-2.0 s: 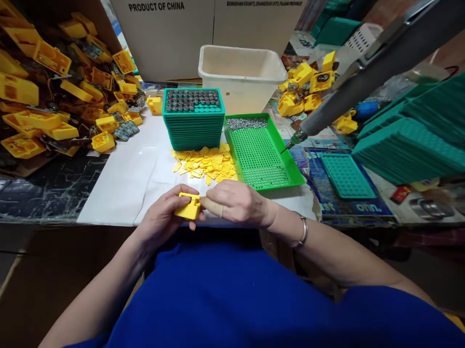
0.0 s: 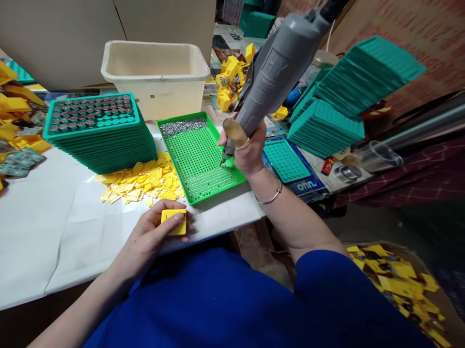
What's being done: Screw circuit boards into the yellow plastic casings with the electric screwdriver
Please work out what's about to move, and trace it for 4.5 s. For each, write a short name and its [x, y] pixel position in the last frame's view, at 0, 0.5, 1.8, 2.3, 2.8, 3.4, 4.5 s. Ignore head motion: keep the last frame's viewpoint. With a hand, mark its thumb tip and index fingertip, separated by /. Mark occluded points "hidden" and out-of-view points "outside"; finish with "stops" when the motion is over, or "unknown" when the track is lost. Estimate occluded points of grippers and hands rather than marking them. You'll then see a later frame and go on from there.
grey electric screwdriver: [270, 82] [285, 74] hidden [230, 130] [224, 118] stops
yellow plastic casing: outside outside outside outside [46, 240] [58, 275] [121, 249]
small circuit board with wired speaker: [20, 161] [20, 161] [20, 161] [20, 161] [61, 214] [92, 233] [134, 222]
left hand: [184, 214]/[185, 211] [176, 211]/[180, 204] [177, 216]/[178, 210] outside [44, 253]/[42, 261] [50, 297]/[55, 296] [124, 263]/[115, 243]
right hand: [221, 115]/[227, 122] [225, 107]/[217, 133] [123, 218]/[150, 189] [198, 136]/[218, 122] unknown

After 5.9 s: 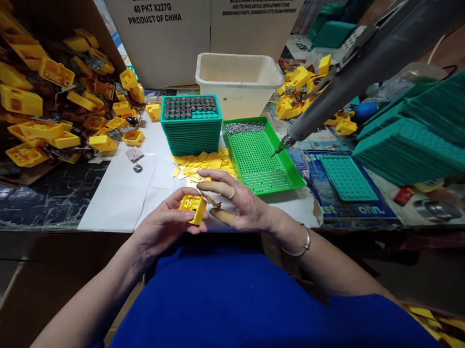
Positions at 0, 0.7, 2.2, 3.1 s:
yellow plastic casing: [193, 209] [198, 207] [202, 207] [222, 198]
small circuit board with wired speaker: [214, 202] [217, 213] [203, 208] [220, 199]
left hand: [198, 215]/[199, 197] [208, 213]/[209, 194] [200, 210]/[210, 194] [219, 197]/[225, 188]
right hand: [211, 210]/[199, 192] [209, 217]/[205, 208] [203, 206]/[196, 202] unknown

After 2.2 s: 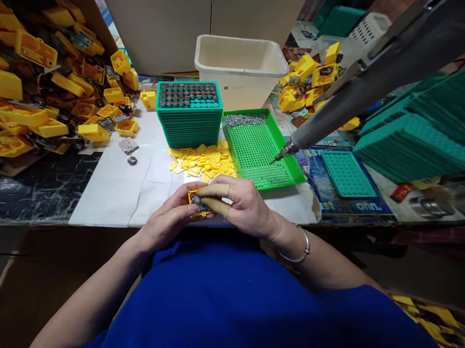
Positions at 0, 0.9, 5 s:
grey electric screwdriver: [378, 82] hidden [363, 26]
yellow plastic casing: [200, 202] [217, 193] [183, 194]
small circuit board with wired speaker: [201, 203] [217, 193] hidden
left hand: [198, 205]/[208, 189] [218, 192]/[224, 182] [181, 198]/[186, 180]

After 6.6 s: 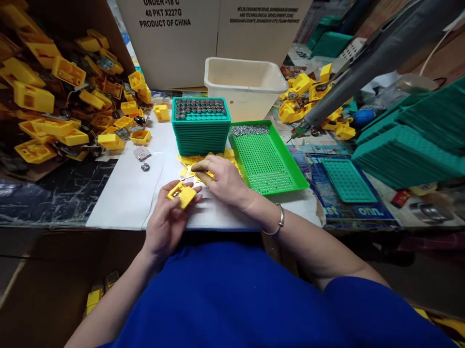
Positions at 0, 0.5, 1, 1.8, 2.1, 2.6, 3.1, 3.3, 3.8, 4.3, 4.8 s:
grey electric screwdriver: [371, 63] [371, 63] [371, 63] [371, 63] [371, 63] [371, 63] [371, 63] [371, 63] [371, 63] [383, 53] [381, 91]
yellow plastic casing: [182, 194] [169, 205] [182, 202] [173, 206] [174, 207] [201, 202] [207, 207] [209, 201] [214, 210] [232, 205] [233, 201]
left hand: [182, 197]/[179, 184] [173, 206]/[169, 191] [195, 208]/[188, 192] [176, 203]/[178, 196] [178, 201]/[179, 195] [205, 196]/[206, 190] [213, 201]/[216, 198] [210, 198]/[213, 190] [215, 212]/[222, 201] [244, 199]/[238, 200] [245, 197]/[240, 197]
right hand: [196, 172]/[191, 170] [180, 177]/[181, 179] [186, 200]/[191, 197] [175, 173]/[172, 180] [183, 165]/[171, 167] [212, 198]/[213, 197] [224, 215]/[216, 211] [219, 198]/[216, 197] [208, 206]/[210, 200] [319, 107]/[335, 77] [324, 114]/[309, 121]

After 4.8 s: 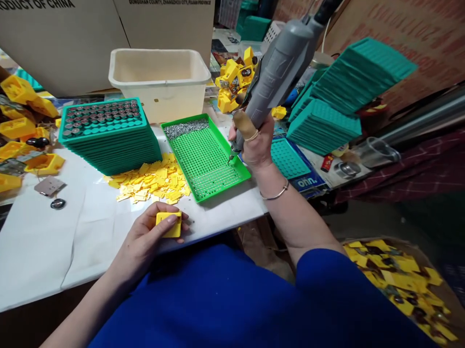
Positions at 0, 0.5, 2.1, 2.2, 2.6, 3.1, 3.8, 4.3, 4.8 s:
grey electric screwdriver: [275, 79] [277, 79] [255, 117] [264, 105] stops
yellow plastic casing: [45, 164] [45, 164] [45, 164] [45, 164] [45, 164] [47, 181] [98, 235] [109, 249] [113, 224]
small circuit board with wired speaker: [50, 187] [50, 187] [50, 187] [50, 187] [50, 187] [77, 199] [123, 219] [144, 231] [148, 213]
left hand: [180, 216]/[179, 215] [173, 215]/[176, 208] [37, 315]/[50, 314] outside/[16, 280] [26, 178]/[40, 171] [35, 191]/[44, 181] [115, 234]/[96, 235] [109, 262]/[120, 237] [107, 228]/[133, 220]
right hand: [233, 110]/[231, 116] [234, 110]/[238, 115] [215, 128]/[191, 121] unknown

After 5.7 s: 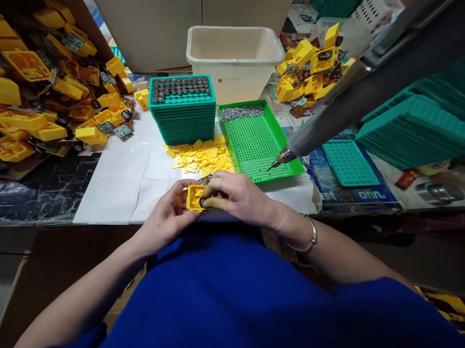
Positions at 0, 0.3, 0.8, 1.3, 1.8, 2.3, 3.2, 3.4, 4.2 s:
yellow plastic casing: [196, 197] [187, 191] [190, 206] [193, 197] [194, 188] [192, 188] [195, 193] [195, 192] [212, 189]
small circuit board with wired speaker: [206, 180] [197, 173] [214, 191] [214, 204] [204, 209] [195, 214] [199, 197] [199, 196] [210, 190]
left hand: [207, 211]/[202, 187] [202, 198]/[192, 181] [196, 213]/[198, 194] [203, 205]/[207, 185] [199, 194]/[199, 176] [202, 189]/[197, 176] [196, 196]/[205, 184] [197, 195]/[206, 181] [207, 190]/[213, 177]
right hand: [201, 203]/[205, 203] [205, 197]/[191, 196] [212, 196]/[198, 190] [205, 206]/[195, 189] [208, 213]/[193, 210] [206, 216]/[197, 214] [198, 192]/[190, 187] [199, 189]/[189, 185] [374, 124]/[303, 132]

